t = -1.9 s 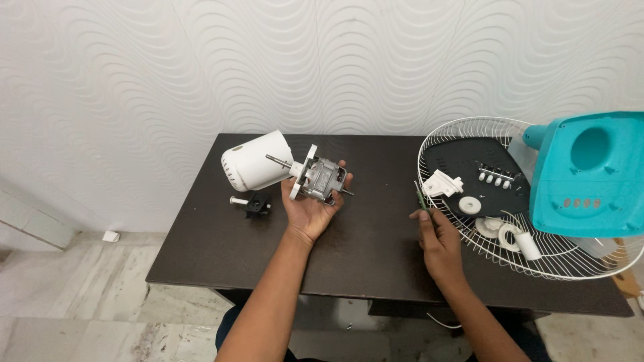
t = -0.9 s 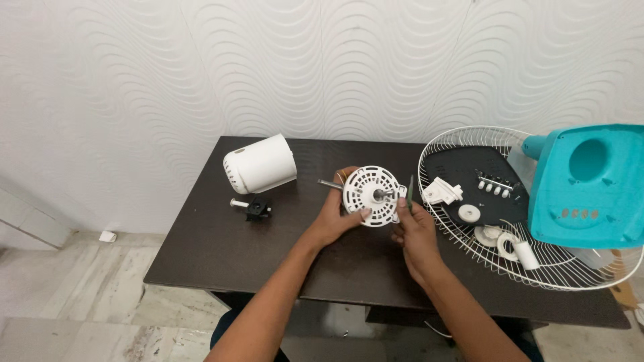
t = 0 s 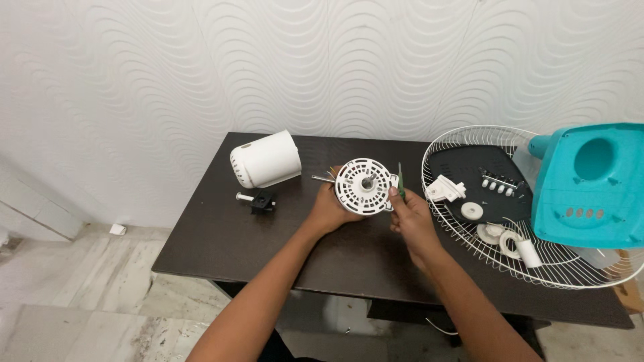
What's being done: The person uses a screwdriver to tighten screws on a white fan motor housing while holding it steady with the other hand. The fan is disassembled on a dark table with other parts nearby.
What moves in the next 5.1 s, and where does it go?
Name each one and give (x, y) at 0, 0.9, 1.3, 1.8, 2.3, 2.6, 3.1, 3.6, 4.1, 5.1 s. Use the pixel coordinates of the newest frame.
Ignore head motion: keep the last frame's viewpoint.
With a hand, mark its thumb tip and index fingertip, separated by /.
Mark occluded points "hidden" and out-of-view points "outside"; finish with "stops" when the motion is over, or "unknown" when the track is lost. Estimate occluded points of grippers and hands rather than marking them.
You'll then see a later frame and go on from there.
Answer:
green-handled screwdriver: (401, 187) (390, 215) (387, 213) (386, 214) (379, 208) stops
left hand: (369, 214)/(356, 174) (361, 193)/(350, 163) (360, 195)/(353, 165) (361, 195)/(353, 165) (366, 193)/(357, 162) (361, 196)/(352, 165) (361, 199)/(354, 165) (359, 207)/(351, 164) stops
right hand: (391, 186)/(387, 202) (380, 212)/(378, 208) (378, 210)/(378, 208) (378, 211)/(377, 209) (374, 215)/(376, 203) (373, 220)/(371, 207) (372, 215)/(374, 208) (371, 219)/(375, 210) (383, 221)/(371, 205) (375, 219)/(377, 211)

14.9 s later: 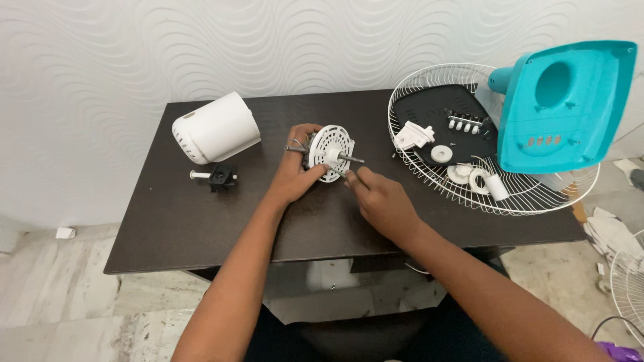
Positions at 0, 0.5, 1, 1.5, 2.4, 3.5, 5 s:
fan motor with white perforated cover: (329, 153) (329, 155) (313, 147) (316, 149) (321, 151) (348, 140) (343, 141)
green-handled screwdriver: (347, 178) (348, 184) (384, 176) (372, 172) (364, 162) (381, 161) (367, 163)
left hand: (325, 166)/(320, 132) (326, 167)/(320, 132) (300, 155)/(304, 128) (303, 156)/(304, 128) (310, 158)/(310, 129) (350, 126)/(347, 132) (344, 126)/(344, 128)
right hand: (350, 187)/(347, 173) (347, 192)/(345, 178) (374, 177)/(372, 171) (365, 170)/(363, 166) (355, 161)/(357, 159) (371, 156)/(371, 158) (362, 169)/(368, 169)

